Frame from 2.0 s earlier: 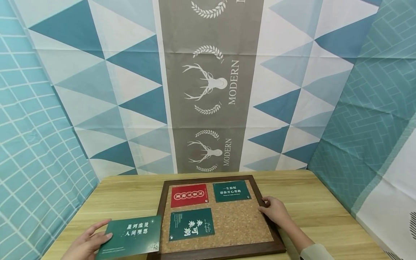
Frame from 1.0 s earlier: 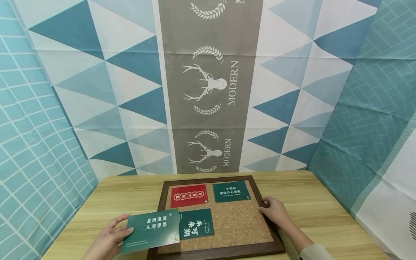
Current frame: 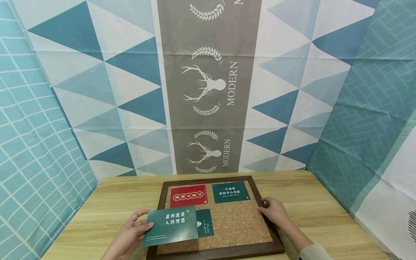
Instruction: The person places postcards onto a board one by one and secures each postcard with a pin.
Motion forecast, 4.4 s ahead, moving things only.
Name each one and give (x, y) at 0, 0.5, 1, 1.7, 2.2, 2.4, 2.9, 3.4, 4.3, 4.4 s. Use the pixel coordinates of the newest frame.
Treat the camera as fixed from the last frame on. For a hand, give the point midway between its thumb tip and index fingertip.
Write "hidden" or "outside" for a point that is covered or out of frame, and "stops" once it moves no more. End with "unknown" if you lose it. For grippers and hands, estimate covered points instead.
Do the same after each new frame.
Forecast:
green postcard reading 星河滚烫 人间理想: (171, 225) (181, 225) (188, 223) (196, 224) (202, 223) (203, 223) (209, 223) (213, 223) (222, 221) (224, 221)
left hand: (147, 219) (156, 217) (164, 216) (172, 217) (178, 217) (179, 217) (185, 217) (189, 216) (199, 215) (200, 215)

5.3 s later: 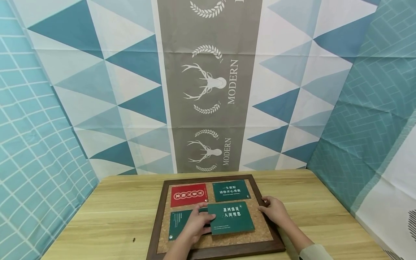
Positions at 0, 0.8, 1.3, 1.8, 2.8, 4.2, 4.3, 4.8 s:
left hand: (208, 212) (212, 211) (213, 210) (216, 210) (216, 212) (197, 212) (194, 213) (176, 214)

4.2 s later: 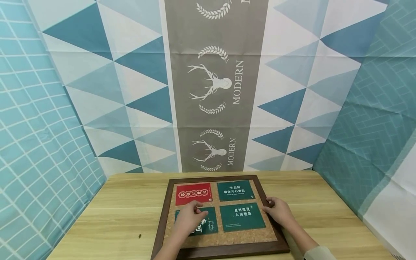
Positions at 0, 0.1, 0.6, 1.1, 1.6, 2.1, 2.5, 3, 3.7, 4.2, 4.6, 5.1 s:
small metal pin: (140, 236) (140, 236) (140, 236) hidden hidden hidden hidden hidden (140, 235) (140, 233) (140, 231) (142, 228)
left hand: (202, 211) (198, 211) (180, 212) (166, 213) (155, 218) (145, 225) (141, 230) (140, 237) (135, 239) (134, 239) (133, 237) (136, 232)

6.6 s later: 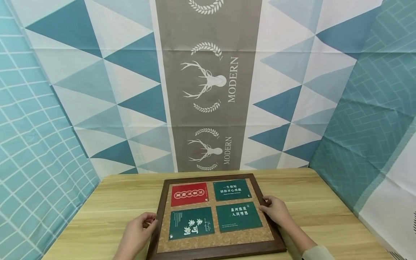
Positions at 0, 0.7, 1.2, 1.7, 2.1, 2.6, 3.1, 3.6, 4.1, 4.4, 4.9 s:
small metal pin: (156, 219) (161, 216) (163, 218) (165, 218) (166, 219) (174, 219) (181, 218) (192, 219) (207, 221) (214, 224) (221, 226)
left hand: (151, 222) (157, 219) (159, 220) (161, 221) (162, 222) (170, 221) (178, 221) (190, 222) (204, 225) (213, 228) (219, 231)
right hand: (260, 205) (259, 204) (256, 203) (249, 203) (243, 206) (235, 211) (231, 216) (231, 221) stops

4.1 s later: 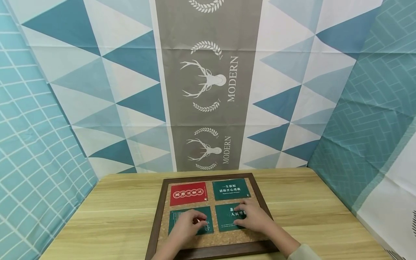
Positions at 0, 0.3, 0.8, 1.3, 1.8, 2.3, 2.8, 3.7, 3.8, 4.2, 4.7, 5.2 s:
small metal pin: (206, 221) (213, 223) (220, 226) stops
left hand: (203, 225) (212, 227) (218, 231) (219, 232) (220, 233) (221, 233) (221, 232) (221, 230) (220, 231) stops

